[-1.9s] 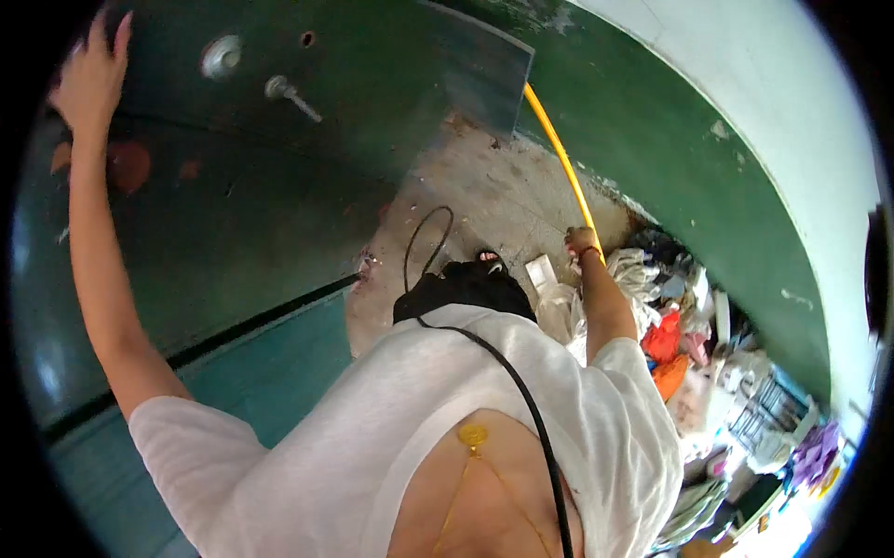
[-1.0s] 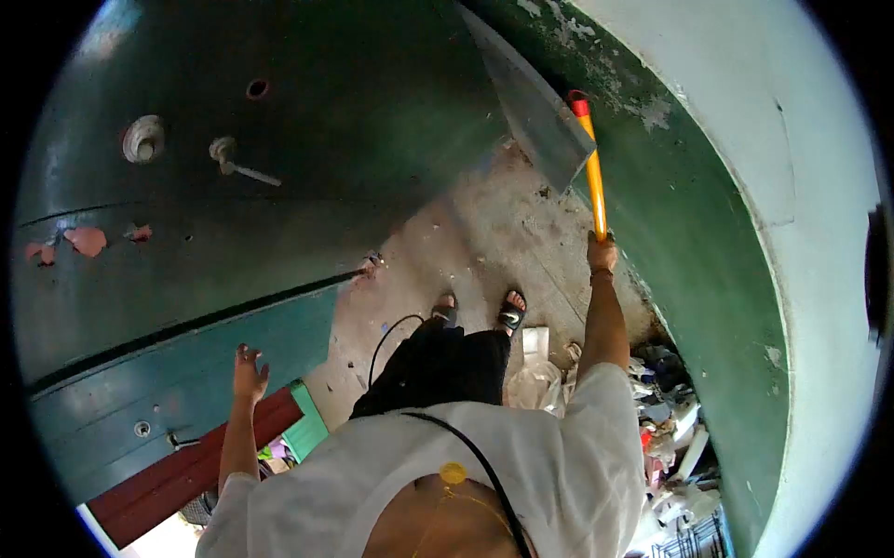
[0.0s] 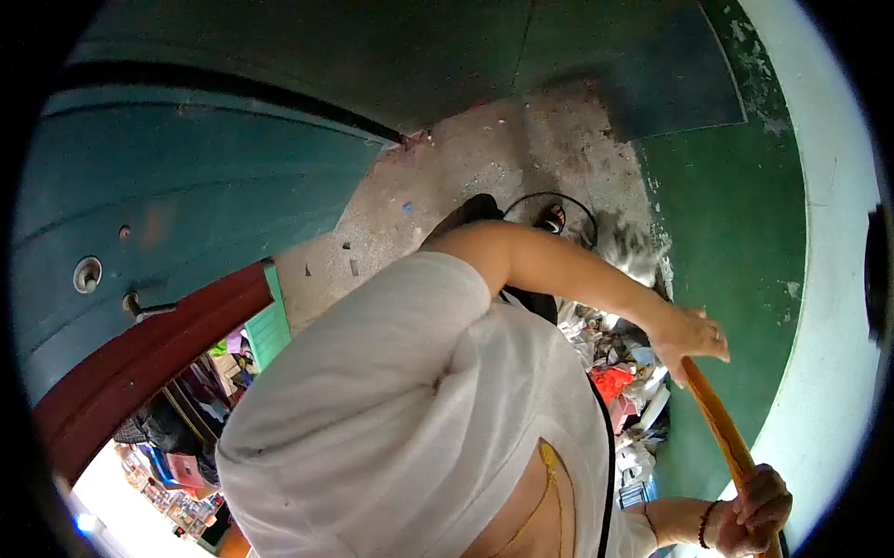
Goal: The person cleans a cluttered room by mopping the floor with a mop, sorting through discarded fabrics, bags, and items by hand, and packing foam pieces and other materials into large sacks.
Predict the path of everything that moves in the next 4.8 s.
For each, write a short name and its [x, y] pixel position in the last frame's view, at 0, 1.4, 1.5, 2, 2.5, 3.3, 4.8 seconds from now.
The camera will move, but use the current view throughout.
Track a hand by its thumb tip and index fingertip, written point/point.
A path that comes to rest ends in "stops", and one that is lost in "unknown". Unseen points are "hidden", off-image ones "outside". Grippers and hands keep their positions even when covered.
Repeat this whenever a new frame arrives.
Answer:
string mop with yellow handle: [677, 356] [641, 364] [647, 391] [664, 447] [679, 344] [718, 430] [627, 494]
left hand: [683, 382]/[721, 355] [624, 363]/[629, 359] [627, 393]/[629, 389] [623, 489]/[635, 485] [653, 325]/[658, 316] [681, 441]/[687, 439] [568, 475]/[573, 482]
right hand: [761, 527]/[752, 518] [622, 481]/[620, 492] [617, 491]/[617, 501] outside [692, 438]/[692, 441] [716, 483]/[712, 491] outside

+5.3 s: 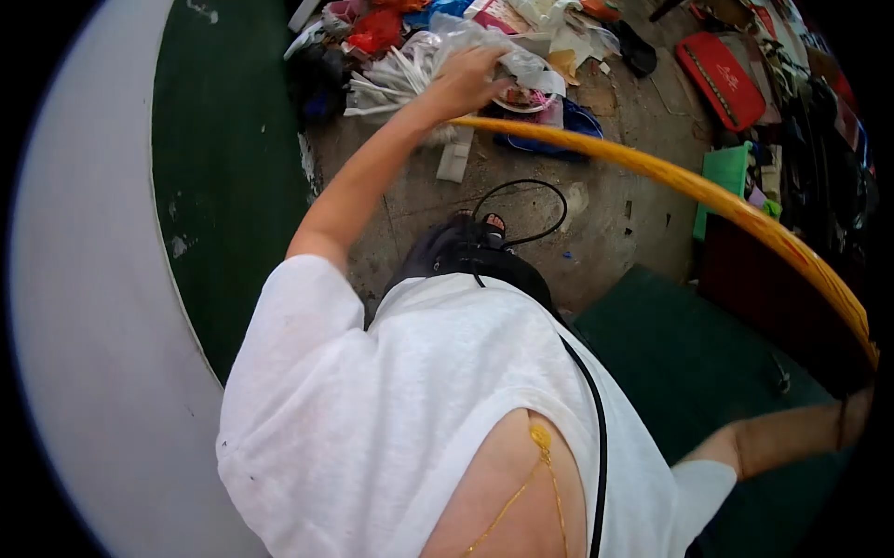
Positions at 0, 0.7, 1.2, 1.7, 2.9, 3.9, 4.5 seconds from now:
string mop with yellow handle: [559, 137] [717, 247] [713, 218] [653, 243] [653, 243] hidden hidden
large crumpled clear plastic bag: [489, 59] [489, 59] [489, 59] [489, 59] [489, 59] [403, 104] [407, 131]
left hand: [504, 86]/[511, 54] [397, 187]/[395, 187] [508, 189]/[499, 189] [502, 186]/[501, 185] [478, 143]/[474, 147] [395, 107]/[388, 110] [406, 130]/[397, 136]

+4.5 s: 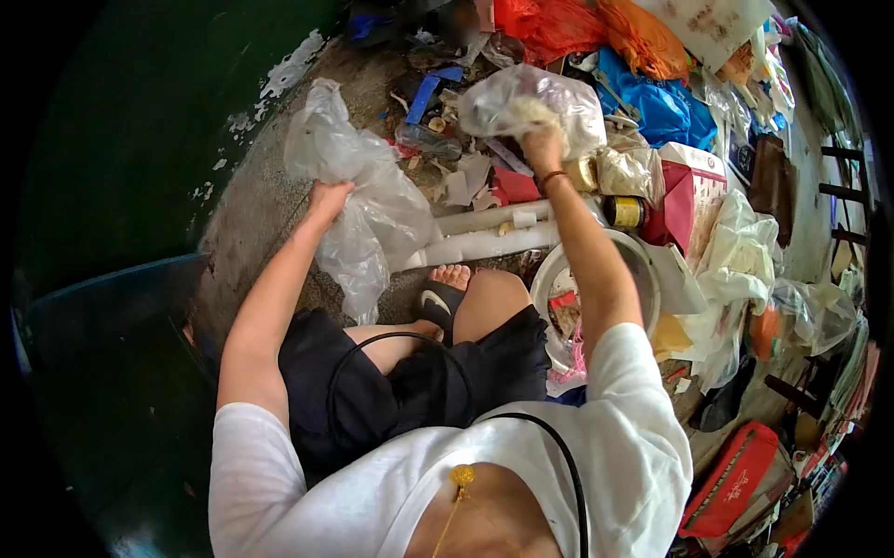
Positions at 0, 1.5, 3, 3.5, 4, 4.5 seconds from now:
large crumpled clear plastic bag: [352, 188] [426, 174] [458, 174] [457, 178] [424, 163] [416, 167]
smaller clear plastic bag: [531, 107] [509, 213] [549, 241] [545, 244] [528, 252] [524, 253]
pale yellow towel with brown stripe: [528, 116] [508, 218] [542, 243] [525, 240] [600, 201] [673, 212]
left hand: [353, 185]/[342, 177] [482, 182]/[465, 162] [520, 198]/[498, 183] [519, 210]/[494, 191] [499, 180]/[469, 161] [478, 186]/[447, 163]
right hand: [531, 133]/[533, 123] [541, 199]/[538, 199] [545, 218]/[547, 195] [522, 237]/[515, 209] [662, 230]/[661, 187] [719, 209]/[707, 204]

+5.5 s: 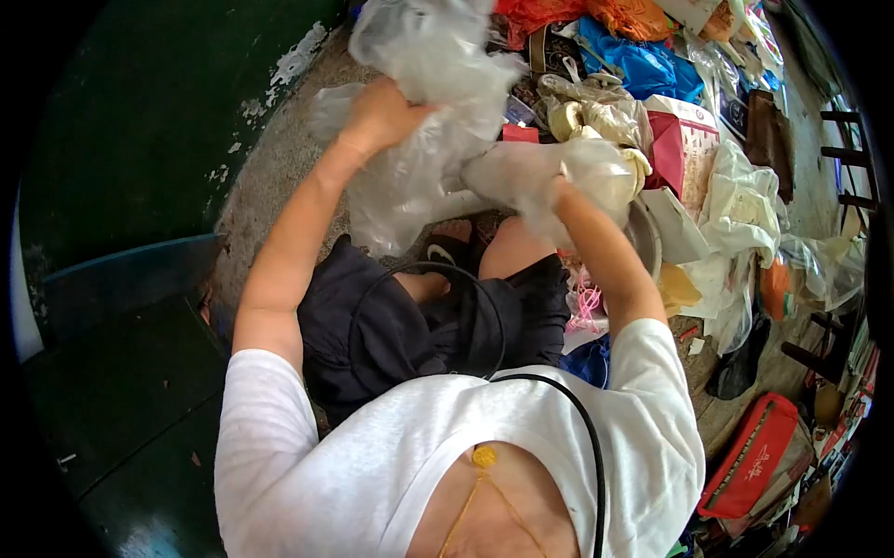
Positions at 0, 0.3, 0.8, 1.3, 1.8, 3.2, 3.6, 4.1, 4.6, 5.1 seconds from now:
large crumpled clear plastic bag: [415, 112] [398, 102] [382, 70] [301, 126] [291, 117] [355, 73] [365, 60] outside hidden hidden
smaller clear plastic bag: [548, 174] [543, 140] [517, 132] [431, 98] [393, 112] [463, 114] [468, 113] [500, 77] hidden hidden
pale yellow towel with brown stripe: [622, 170] [498, 119] [499, 113] [620, 102] [607, 115] [650, 137] [723, 202] [720, 261] [714, 555] hidden
white and purple cloth bundle: [529, 177] [537, 184] [510, 169] [625, 159] [624, 151] [426, 178] [428, 163] [439, 155] outside hidden
left hand: [446, 114]/[429, 90] [426, 94]/[413, 104] [404, 62]/[404, 62] [285, 108]/[282, 121] [288, 87]/[286, 95] [403, 105]/[395, 98] [414, 86]/[399, 83] [442, 59]/[422, 47] outside/[709, 496] unknown
right hand: [491, 170]/[491, 161] [534, 129]/[527, 124] [536, 112]/[531, 98] [683, 127]/[670, 108] [678, 123]/[660, 102] [722, 157]/[709, 142] [744, 198]/[734, 178] [793, 303]/[782, 264] unknown

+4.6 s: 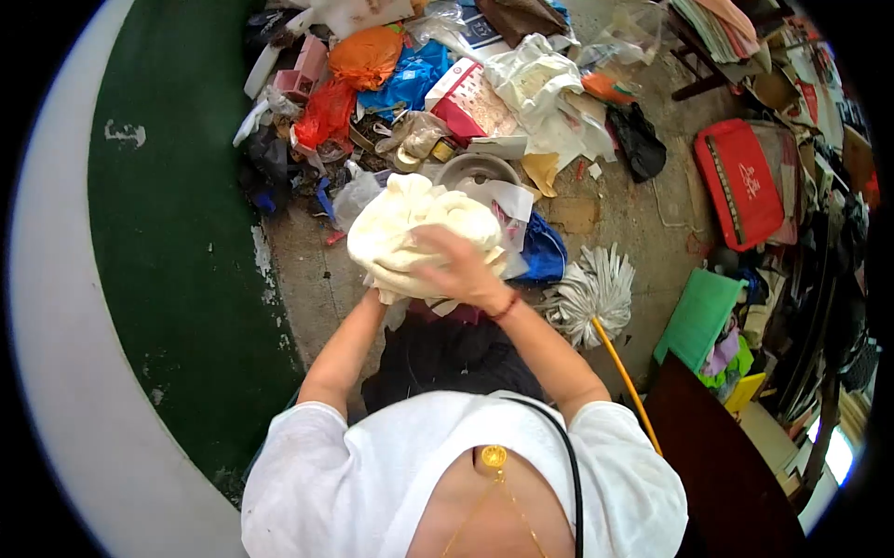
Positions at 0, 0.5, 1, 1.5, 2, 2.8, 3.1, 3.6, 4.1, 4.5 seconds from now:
large crumpled clear plastic bag: [358, 199] [561, 156] [693, 85] [663, 8] outside outside outside outside hidden hidden
pale yellow towel with brown stripe: [422, 234] [588, 215] [702, 163] [724, 70] [765, 27] outside [728, 2] stops
white and purple cloth bundle: [440, 307] [638, 326] [722, 271] [730, 109] [698, 29] [693, 3] outside outside outside outside
left hand: [428, 246]/[422, 229] [617, 239]/[602, 215] [725, 168]/[710, 151] [709, 38]/[697, 38] [677, 3]/[663, 2] outside outside outside outside outside
right hand: [421, 267]/[422, 227] [693, 269]/[688, 238] [787, 195]/[784, 183] [787, 86]/[778, 83] unknown

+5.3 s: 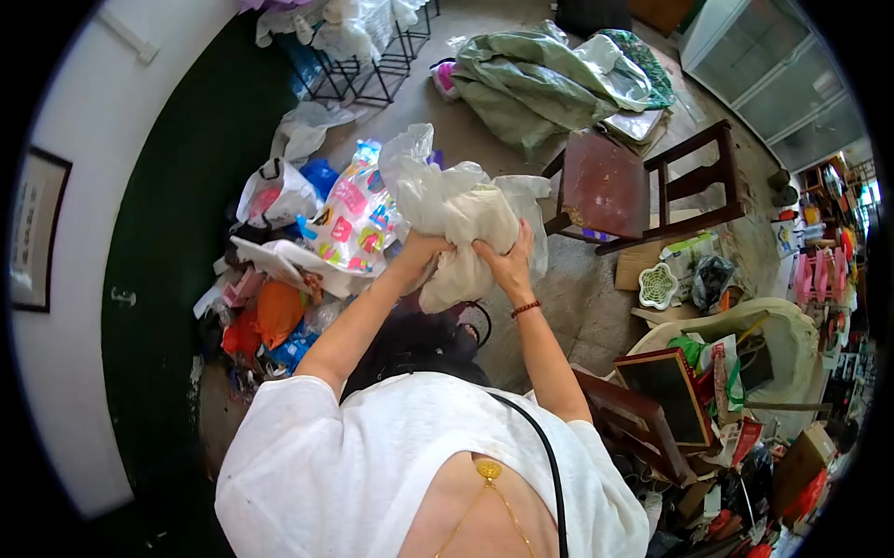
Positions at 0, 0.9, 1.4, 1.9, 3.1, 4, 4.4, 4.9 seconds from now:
large crumpled clear plastic bag: [426, 188] [482, 20] [531, 38] [522, 51] outside hidden hidden hidden
white and purple cloth bundle: [468, 244] [508, 51] [552, 54] [544, 54] outside outside hidden hidden
large green woven sack: [531, 84] [531, 84] [531, 84] [531, 84] [517, 37] [530, 21] [519, 22] [547, 59]
left hand: [451, 244]/[453, 218] [504, 38]/[507, 41] [489, 29]/[486, 35] [487, 59]/[471, 66] outside outside outside outside
right hand: [485, 240]/[514, 219] [508, 43]/[512, 43] [552, 43]/[554, 47] [543, 51]/[544, 53] outside outside [496, 14]/[495, 17] [600, 13]/[603, 12]

